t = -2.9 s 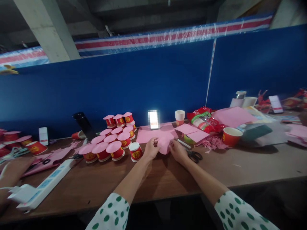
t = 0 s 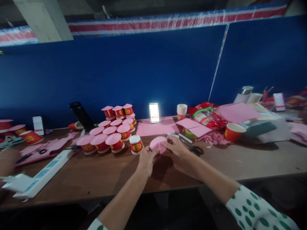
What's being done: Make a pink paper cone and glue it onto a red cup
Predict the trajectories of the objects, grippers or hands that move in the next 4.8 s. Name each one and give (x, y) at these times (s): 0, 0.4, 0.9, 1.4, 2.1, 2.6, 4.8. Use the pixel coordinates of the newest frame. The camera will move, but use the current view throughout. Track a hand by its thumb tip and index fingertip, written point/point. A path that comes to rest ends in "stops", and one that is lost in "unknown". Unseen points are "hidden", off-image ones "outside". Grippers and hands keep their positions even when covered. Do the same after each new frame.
pink paper cone: (158, 144) (159, 144) (159, 144) (160, 144) (160, 143) (160, 143) (161, 150)

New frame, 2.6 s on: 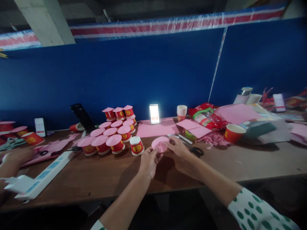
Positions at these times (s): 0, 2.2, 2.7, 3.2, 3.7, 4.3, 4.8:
pink paper cone: (160, 144) (161, 151) (161, 152) (162, 154) (163, 157) (164, 164) (166, 166)
left hand: (159, 148)/(158, 147) (159, 146)/(159, 147) (158, 148)/(158, 148) (158, 151)/(158, 150) (159, 153)/(160, 152) (161, 159)/(163, 155) (164, 165)/(164, 158)

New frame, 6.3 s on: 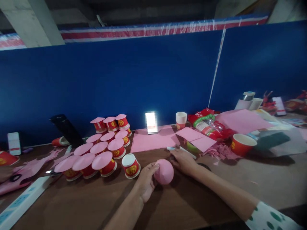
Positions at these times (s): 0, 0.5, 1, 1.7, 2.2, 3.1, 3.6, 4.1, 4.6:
pink paper cone: (164, 172) (166, 166) (164, 167) (166, 169) (166, 168) (166, 165) (166, 167) stops
left hand: (160, 165)/(160, 165) (165, 158)/(165, 160) (163, 162)/(163, 163) (165, 163)/(164, 168) (165, 163)/(164, 168) (164, 162)/(165, 162) (163, 161)/(163, 165) stops
right hand: (172, 159)/(170, 158) (166, 160)/(165, 155) (166, 162)/(166, 160) (164, 159)/(168, 163) (165, 156)/(169, 163) (167, 154)/(170, 161) (165, 158)/(168, 164) (165, 157)/(168, 162) (168, 154)/(168, 157)

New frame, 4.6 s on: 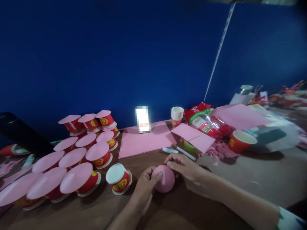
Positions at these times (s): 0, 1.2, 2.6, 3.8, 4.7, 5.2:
black-handled scissors: (203, 168) (202, 175) (182, 174) (181, 177) stops
right hand: (167, 163)/(167, 165) (213, 179)/(204, 174) (184, 184)/(179, 180) (186, 189)/(177, 182) stops

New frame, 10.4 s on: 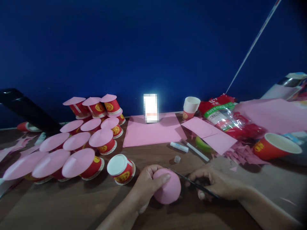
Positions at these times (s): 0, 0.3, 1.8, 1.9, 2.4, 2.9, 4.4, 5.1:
pink paper cone: (167, 186) (166, 187) (172, 194) (173, 198) (181, 212) outside outside outside
black-handled scissors: (194, 183) (194, 183) hidden (263, 218) (270, 216) stops
white and blue glue stick: (179, 147) (179, 147) (179, 147) (179, 147) (179, 147) (178, 146) (174, 203) (172, 197)
left hand: (170, 175)/(168, 176) (170, 175)/(168, 176) (168, 175)/(167, 164) (169, 177)/(167, 164) (171, 183)/(173, 170) (173, 219)/(180, 208) (158, 207)/(167, 187) (138, 224)/(138, 197)

